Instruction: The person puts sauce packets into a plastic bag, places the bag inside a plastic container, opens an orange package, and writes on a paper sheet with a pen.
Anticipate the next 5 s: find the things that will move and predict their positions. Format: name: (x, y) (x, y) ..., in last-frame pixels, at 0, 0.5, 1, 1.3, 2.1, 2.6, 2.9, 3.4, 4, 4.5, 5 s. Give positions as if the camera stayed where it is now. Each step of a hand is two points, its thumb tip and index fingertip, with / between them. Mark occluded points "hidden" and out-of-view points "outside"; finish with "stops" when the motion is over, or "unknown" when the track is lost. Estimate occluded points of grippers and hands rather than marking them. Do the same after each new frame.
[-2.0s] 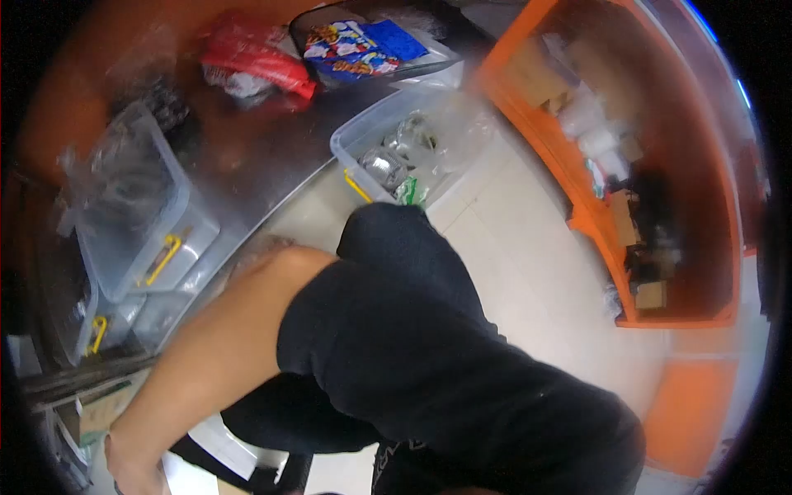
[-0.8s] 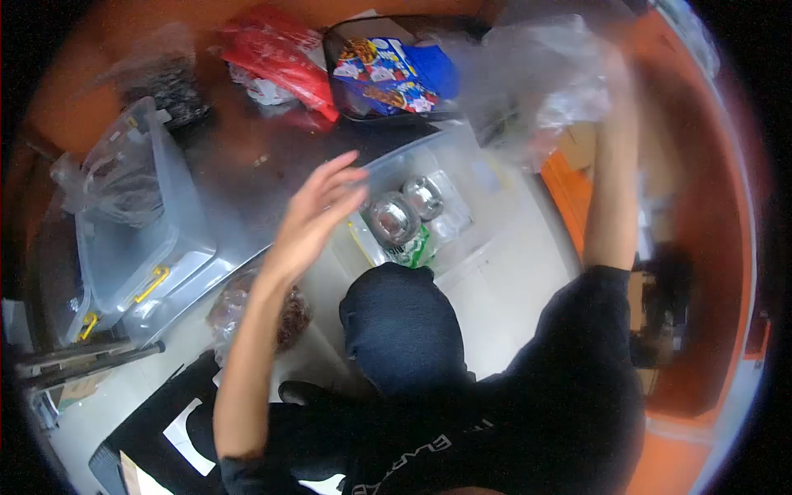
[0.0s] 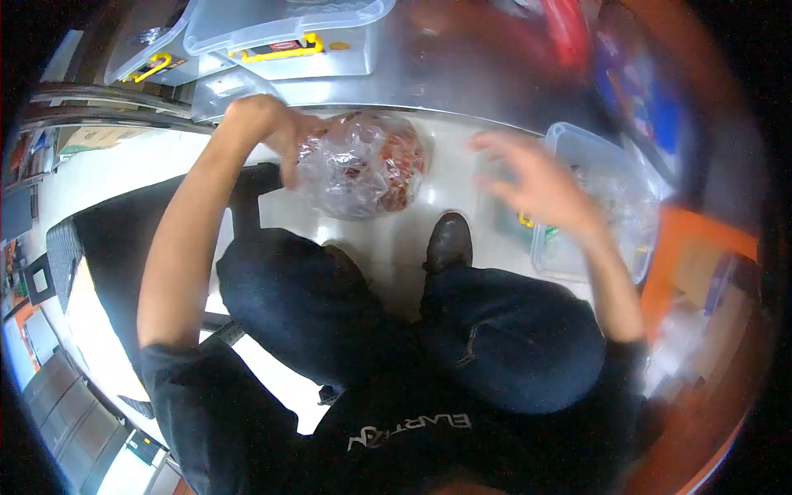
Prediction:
large clear plastic bag for sauce packets: (359, 165) (372, 160) (495, 24) (483, 21) (502, 42) (521, 67) (458, 128) (451, 127) (462, 116) (455, 146) (420, 158)
orange sauce packet: hidden hidden hidden hidden hidden hidden (592, 100) (592, 100) (592, 100) (576, 93) (546, 84)
left hand: (282, 191)/(318, 131) (330, 162)/(334, 146) outside (450, 34)/(412, 12) unknown
right hand: (487, 193)/(477, 139) (407, 153)/(405, 146) (526, 17)/(538, 11) (523, 67)/(545, 31) unknown

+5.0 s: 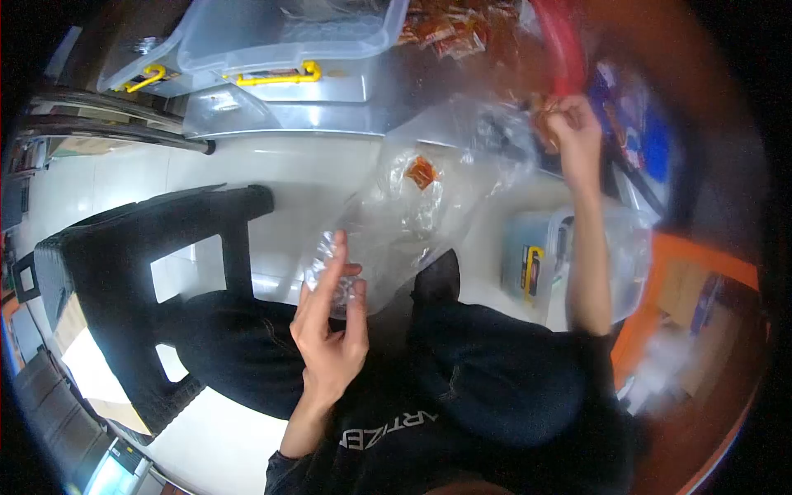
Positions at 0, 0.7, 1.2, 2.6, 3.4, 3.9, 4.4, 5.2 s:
large clear plastic bag for sauce packets: (415, 198) (414, 200) (419, 188) (406, 191) (416, 188) (420, 192) (412, 212) (391, 219)
orange sauce packet: (546, 124) (414, 216) (412, 215) (409, 220) hidden hidden hidden hidden
orange sauce packet: (458, 40) (498, 83) (516, 83) (381, 203) hidden hidden hidden hidden
left hand: (351, 290)/(334, 242) (344, 314)/(353, 262) (348, 309)/(358, 249) (357, 323)/(360, 276) (366, 322)/(362, 275) (373, 314)/(361, 264) (339, 349)/(340, 297) (343, 292)/(250, 214)
right hand: (543, 120)/(552, 109) (487, 101)/(507, 72) (530, 91)/(532, 64) (517, 68)/(524, 55) (501, 76)/(518, 72) (502, 96)/(501, 72) (525, 34)/(523, 33) (364, 209)/(360, 199)

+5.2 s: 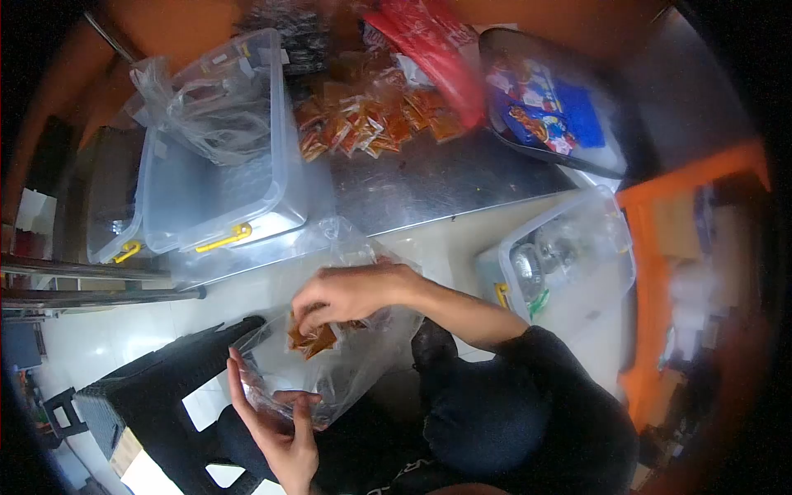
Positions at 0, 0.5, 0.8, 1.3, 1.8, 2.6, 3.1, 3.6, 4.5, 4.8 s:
large clear plastic bag for sauce packets: (334, 328) (336, 307) (337, 300) (337, 316) (330, 298) (331, 303) (330, 306) (324, 313) (325, 302) (318, 310)
handful of orange sauce packets: hidden hidden (414, 140) (329, 226) hidden hidden hidden hidden hidden hidden
handful of orange sauce packets: hidden hidden hidden hidden (411, 110) (299, 253) hidden hidden hidden hidden
handful of orange sauce packets: hidden hidden hidden hidden hidden (396, 133) (407, 120) (340, 167) hidden hidden
left hand: (305, 395)/(228, 359) (291, 395)/(231, 354) (293, 390)/(239, 349) (300, 380)/(232, 351) (291, 380)/(228, 353) (296, 383)/(230, 355) (290, 400)/(232, 358) stops
right hand: (312, 328)/(310, 319) (430, 126)/(442, 108) (405, 138)/(412, 128) (326, 233)/(333, 214) (411, 97)/(418, 86) (277, 221)/(273, 218) (406, 123)/(411, 101) (345, 161)/(335, 157) (402, 125)/(411, 99) (417, 127)/(414, 111)

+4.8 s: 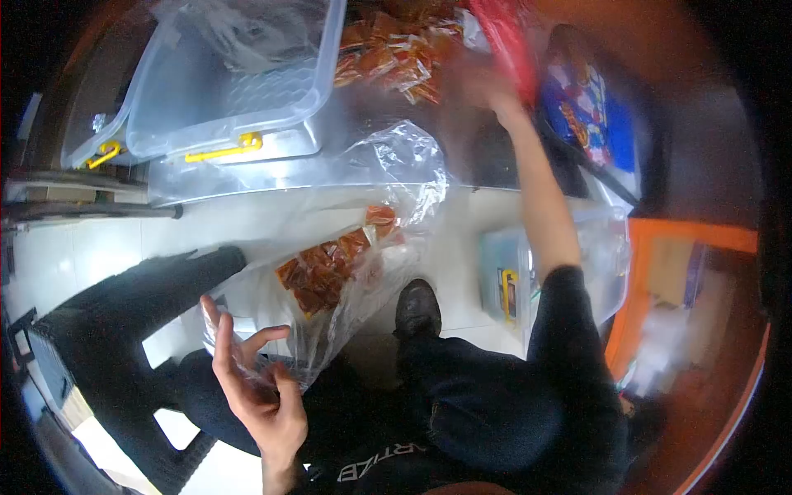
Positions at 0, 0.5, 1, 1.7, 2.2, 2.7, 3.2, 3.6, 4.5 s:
large clear plastic bag for sauce packets: (334, 260) (322, 275) (332, 250) (323, 269) (331, 271) (344, 267) (341, 258) (341, 256) (350, 248)
left hand: (279, 372)/(218, 311) (273, 378)/(210, 324) (279, 369)/(220, 307) (280, 392)/(222, 325) (283, 382)/(227, 322) (275, 386)/(208, 323) (283, 378)/(216, 312) (284, 373)/(219, 308) (285, 373)/(210, 311)
right hand: (466, 87)/(466, 71) (344, 259)/(314, 235) (402, 66)/(427, 44) (474, 43)/(474, 43) (512, 34)/(502, 23) (420, 88)/(403, 68) (453, 67)/(453, 64) (433, 57)/(455, 53) (447, 70)/(458, 57)

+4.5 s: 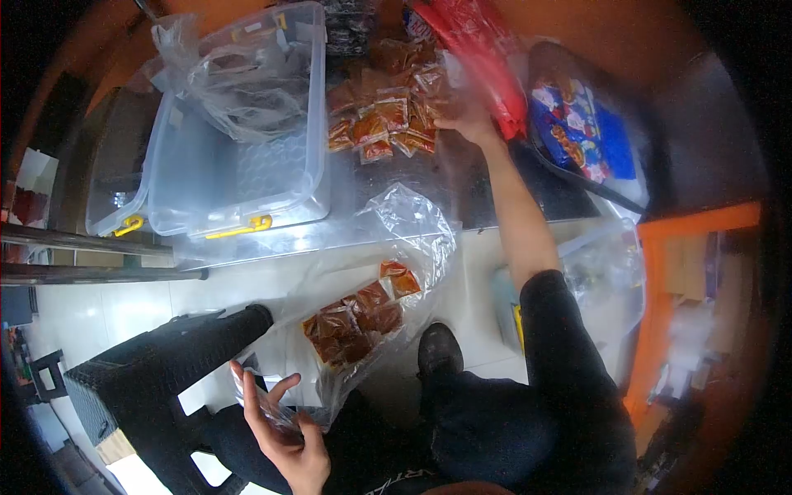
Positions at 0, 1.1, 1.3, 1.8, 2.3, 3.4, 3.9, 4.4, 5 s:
large clear plastic bag for sauce packets: (356, 312) (345, 318) (346, 313) (347, 326) (349, 310) (341, 333) (337, 333) (332, 318) (321, 329)
handful of orange sauce packets: hidden hidden (442, 115) (363, 263) hidden hidden hidden hidden hidden
handful of orange sauce packets: hidden hidden hidden hidden hidden hidden hidden (377, 108) (348, 268)
right hand: (438, 116)/(447, 100) (437, 118)/(422, 101) (441, 129)/(435, 108) (364, 263)/(324, 239) (388, 114)/(402, 101) (401, 118)/(407, 114) (336, 267)/(322, 255) (368, 119)/(394, 99) (350, 261)/(332, 242)

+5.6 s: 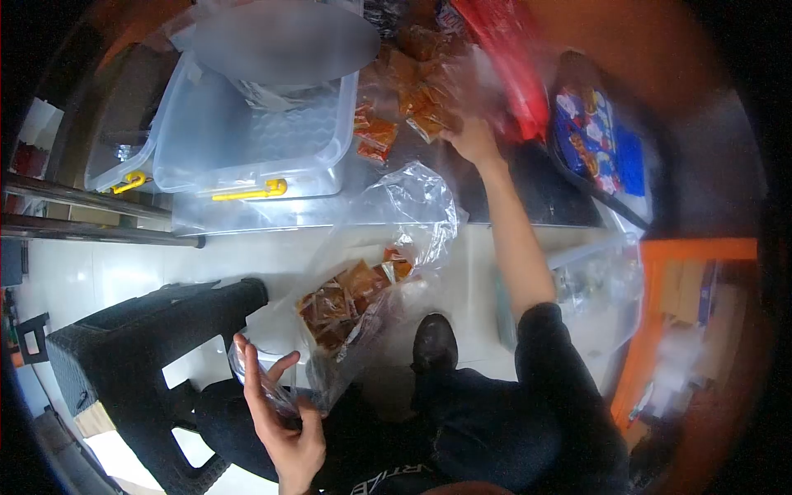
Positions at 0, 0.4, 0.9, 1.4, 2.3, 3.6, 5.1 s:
large clear plastic bag for sauce packets: (349, 297) (356, 301) (356, 311) (357, 311) (357, 315) (355, 319) (364, 309)
handful of orange sauce packets: hidden hidden hidden (466, 124) (363, 255) hidden hidden
handful of orange sauce packets: hidden hidden (370, 125) (370, 125) (370, 125) (340, 249) hidden
handful of orange sauce packets: hidden hidden hidden (463, 155) (463, 155) (463, 155) (445, 147)
right hand: (443, 128)/(451, 107) (475, 120)/(474, 118) (473, 122)/(472, 121) (474, 118)/(478, 114) (381, 244)/(384, 232) (348, 250)/(338, 244) (431, 163)/(436, 149)

